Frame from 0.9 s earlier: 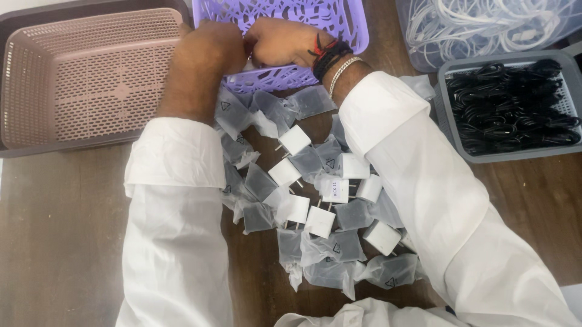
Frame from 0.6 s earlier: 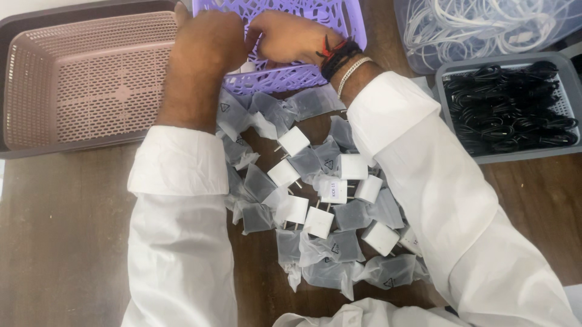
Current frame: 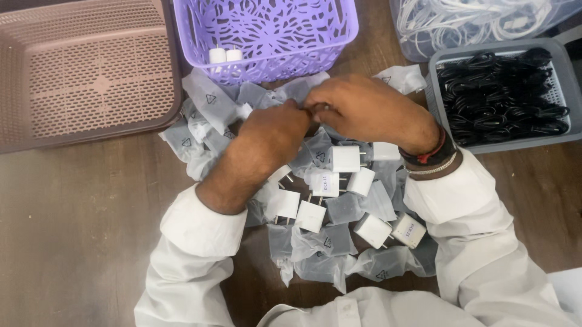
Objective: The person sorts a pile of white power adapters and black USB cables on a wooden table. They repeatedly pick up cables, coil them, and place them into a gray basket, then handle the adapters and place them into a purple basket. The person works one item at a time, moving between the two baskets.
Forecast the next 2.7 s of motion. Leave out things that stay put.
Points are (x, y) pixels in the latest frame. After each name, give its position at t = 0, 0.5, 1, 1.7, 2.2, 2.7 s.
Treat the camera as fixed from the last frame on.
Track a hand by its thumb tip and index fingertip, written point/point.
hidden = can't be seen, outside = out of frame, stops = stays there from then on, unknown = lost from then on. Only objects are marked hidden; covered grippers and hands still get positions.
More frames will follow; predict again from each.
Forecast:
white power adapter: hidden hidden (307, 125) (328, 80) (325, 79) (323, 63)
white power adapter: (346, 159) (351, 157) (351, 138) (351, 81) (348, 80) (345, 58)
left hand: (301, 127)/(307, 126) (287, 135)/(290, 128) (292, 139)/(305, 110) (336, 104)/(346, 57) (337, 101)/(337, 67) (329, 88)/(333, 38)
right hand: (320, 113)/(306, 106) (347, 170)/(362, 146) (353, 157)/(347, 126) (351, 109)/(344, 66) (349, 105)/(341, 63) (347, 86)/(347, 67)

